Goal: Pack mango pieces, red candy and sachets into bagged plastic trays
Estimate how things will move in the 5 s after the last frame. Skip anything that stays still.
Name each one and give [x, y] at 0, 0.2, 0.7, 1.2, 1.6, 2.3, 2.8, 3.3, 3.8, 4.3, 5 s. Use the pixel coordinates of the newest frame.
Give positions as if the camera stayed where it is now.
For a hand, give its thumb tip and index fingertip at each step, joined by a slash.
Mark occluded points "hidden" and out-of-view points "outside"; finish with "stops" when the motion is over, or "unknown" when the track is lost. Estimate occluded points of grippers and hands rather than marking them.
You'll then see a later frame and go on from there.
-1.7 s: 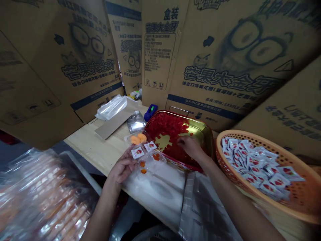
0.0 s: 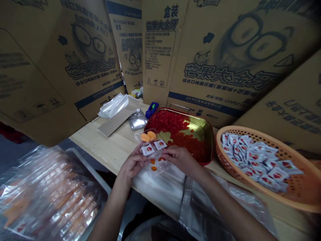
clear plastic compartment tray: [155, 151] [158, 154] [161, 154] [161, 153] [161, 154] [163, 157] [165, 154] [213, 165] [229, 176] [233, 171] [216, 130]
clear plastic tray lid: [202, 209] [202, 209] [202, 209] [205, 209] [205, 211] [164, 158] [166, 154] [220, 168] [242, 182] [248, 178] [246, 137]
clear plastic bag: [160, 183] [160, 183] [160, 183] [160, 183] [160, 183] [160, 183] [160, 183] [160, 183] [164, 180] [169, 181] [175, 172]
small red candy: [161, 159] [166, 166] [169, 167] [169, 167] [168, 167] [169, 171] [168, 173] [212, 186] [225, 196] [226, 189] hidden
left hand: [147, 159]/[147, 143] [150, 161]/[150, 145] [153, 162]/[153, 146] [153, 162]/[153, 146] [152, 162]/[153, 145] [151, 148]/[156, 146] [156, 154]/[156, 144] [167, 167]/[169, 163] [163, 167]/[166, 168] [170, 164]/[168, 164] [163, 157]/[154, 152]
right hand: [164, 153]/[163, 157] [190, 154]/[186, 153] [207, 171]/[206, 164] [205, 171]/[204, 170] [210, 172]/[206, 168] [150, 131]/[151, 134] [169, 138]/[168, 135] [223, 155]/[217, 151] [245, 167]/[237, 162] [253, 165]/[247, 161] [236, 136]/[235, 131]

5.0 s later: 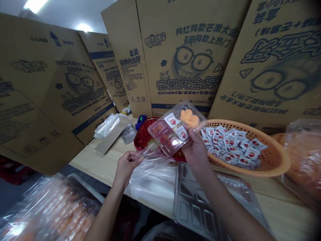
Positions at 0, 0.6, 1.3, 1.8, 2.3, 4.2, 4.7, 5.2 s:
clear plastic compartment tray: [177, 128] [171, 127] [165, 130] [162, 132] [159, 136] outside hidden hidden
clear plastic tray lid: [177, 128] [171, 127] [165, 130] [162, 132] [159, 136] outside hidden hidden
clear plastic bag: [153, 167] [146, 167] [147, 171] [144, 173] [146, 177] outside hidden hidden
left hand: [144, 158]/[138, 156] [138, 157]/[135, 156] [137, 153]/[136, 156] [143, 155]/[143, 156] [143, 157]/[143, 155] outside unknown
right hand: [190, 129]/[188, 125] [182, 129]/[183, 128] [175, 128]/[178, 126] [173, 128]/[174, 126] [169, 131]/[171, 128] unknown

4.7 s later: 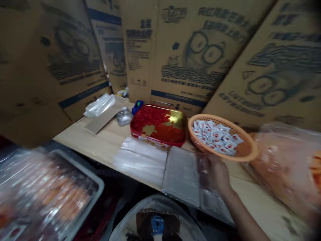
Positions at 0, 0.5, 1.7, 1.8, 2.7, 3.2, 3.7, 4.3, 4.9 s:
clear plastic compartment tray: [215, 189] [214, 186] [226, 194] [230, 190] [248, 197] [254, 192] [245, 191] [242, 187] [222, 178]
orange mango piece: hidden hidden hidden hidden outside [254, 169] [252, 172] [246, 170] [221, 161]
orange mango piece: hidden hidden hidden hidden hidden hidden outside outside [265, 200]
right hand: [205, 159]/[202, 156] [211, 161]/[207, 157] [226, 164]/[221, 159] [233, 164]/[229, 158] outside [265, 171]/[265, 173] outside/[317, 190] outside [244, 151]/[242, 153]

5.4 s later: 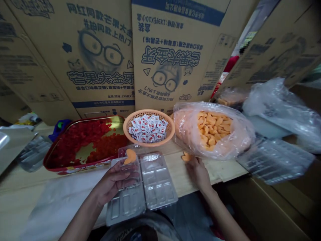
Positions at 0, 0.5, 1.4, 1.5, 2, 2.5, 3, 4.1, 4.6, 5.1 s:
clear plastic compartment tray: [129, 175] [125, 178] [106, 178] [98, 177] [89, 175] [84, 173] [81, 173] [55, 177] stops
orange mango piece: [130, 157] [127, 160] [101, 160] [93, 161] [82, 159] [75, 161] [67, 163] [29, 175] stops
orange mango piece: [186, 157] [179, 155] [110, 155] [103, 155] [92, 153] [81, 154] [76, 155] [41, 165] stops
white and red sachet: hidden hidden hidden hidden [144, 127] [84, 167] [76, 175] [42, 183] stops
white and red sachet: hidden hidden hidden hidden hidden [89, 156] [84, 163] [59, 166] [58, 166] [56, 166]
left hand: [131, 175]/[129, 162] [128, 179]/[127, 165] [100, 182]/[102, 166] [93, 182]/[94, 166] [83, 178]/[84, 165] [84, 182]/[82, 163] [73, 189]/[74, 169] [41, 193]/[41, 176] stops
right hand: [189, 164]/[189, 157] [180, 154]/[179, 157] [139, 137]/[137, 134] [140, 139]/[137, 136] [141, 132]/[143, 131] [84, 160]/[84, 158] [86, 165]/[75, 165] [80, 156]/[83, 155] [67, 163]/[71, 161] [44, 179]/[49, 176]

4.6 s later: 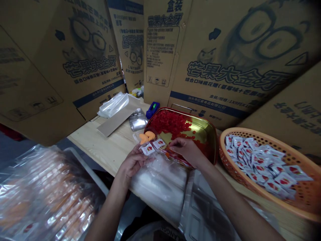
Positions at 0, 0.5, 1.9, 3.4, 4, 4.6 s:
clear plastic compartment tray: [155, 151] [154, 151] [148, 152] [161, 160] [167, 163] [166, 163]
orange mango piece: [143, 139] [143, 138] [137, 140] [150, 146] [158, 146] [157, 145]
orange mango piece: [150, 136] [150, 135] [144, 137] [158, 143] [167, 145] [165, 144]
white and red sachet: [148, 149] [148, 149] [141, 152] [153, 158] [160, 160] [158, 161]
white and red sachet: [159, 144] [158, 143] [152, 145] [166, 153] [174, 158] [172, 158]
small orange-red candy: hidden hidden [148, 166] [160, 176] [163, 179] [160, 180]
small orange-red candy: hidden hidden [156, 164] [170, 176] [173, 181] [170, 183]
small orange-red candy: hidden hidden [162, 155] [176, 166] [181, 173] [179, 176]
small red candy: hidden hidden hidden [164, 168] [169, 172] [167, 174]
clear plastic tray lid: [205, 210] [205, 210] [205, 210] [204, 216] [195, 184] [167, 163]
left hand: [147, 159]/[146, 143] [147, 159]/[146, 143] [141, 161]/[139, 144] [152, 168]/[151, 151] [156, 159]/[159, 152] [156, 161]/[156, 151]
right hand: [170, 148]/[171, 147] [161, 155]/[161, 153] [163, 134]/[159, 133] [213, 177]/[207, 174] [190, 140]/[187, 141] [165, 133]/[167, 130]

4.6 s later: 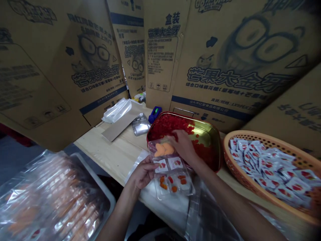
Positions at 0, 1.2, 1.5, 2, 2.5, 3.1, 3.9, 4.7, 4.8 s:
clear plastic compartment tray: [169, 168] [232, 190] [232, 187] [227, 180] [218, 138] [222, 142] [212, 148] [206, 153] [206, 153]
orange mango piece: [160, 150] [227, 156] [230, 154] [226, 148] [237, 122] [240, 127] [226, 130] [215, 133] [218, 132]
orange mango piece: [168, 149] [242, 163] [245, 163] [240, 156] [248, 134] [253, 138] [238, 139] [229, 142] [231, 142]
white and red sachet: [161, 165] [220, 175] [220, 172] [215, 165] [213, 127] [216, 131] [203, 138] [197, 146] [197, 146]
white and red sachet: [175, 163] [247, 190] [248, 189] [241, 181] [226, 146] [230, 151] [220, 157] [215, 162] [216, 162]
small orange-red candy: [164, 185] [213, 199] [212, 195] hidden hidden hidden hidden hidden hidden
small orange-red candy: [174, 189] [228, 217] [227, 212] hidden hidden hidden hidden hidden hidden
small orange-red candy: [183, 181] [252, 224] [250, 222] hidden hidden hidden hidden hidden hidden
small red candy: [171, 179] [230, 210] [228, 207] hidden hidden hidden hidden hidden hidden
clear plastic tray lid: [171, 168] [235, 192] [236, 189] [231, 183] [226, 142] [230, 145] [220, 152] [212, 157] [213, 158]
clear plastic bag: [161, 197] [165, 189] [170, 183] [172, 199] [182, 203] [184, 199] [183, 201] [179, 204] [179, 205]
left hand: [159, 166]/[159, 155] [165, 173]/[166, 173] [168, 169]/[162, 157] [167, 168]/[163, 171] [178, 182]/[170, 172] [181, 183]/[170, 180] [173, 176]/[168, 176] [166, 175]/[162, 175] [169, 177]/[164, 178]
right hand: [167, 137]/[170, 135] [247, 172]/[242, 167] [249, 172]/[244, 166] [245, 166]/[241, 160] [248, 139]/[245, 133] [251, 143]/[249, 136] [238, 147]/[236, 140] [232, 151]/[233, 147] [233, 152]/[234, 148]

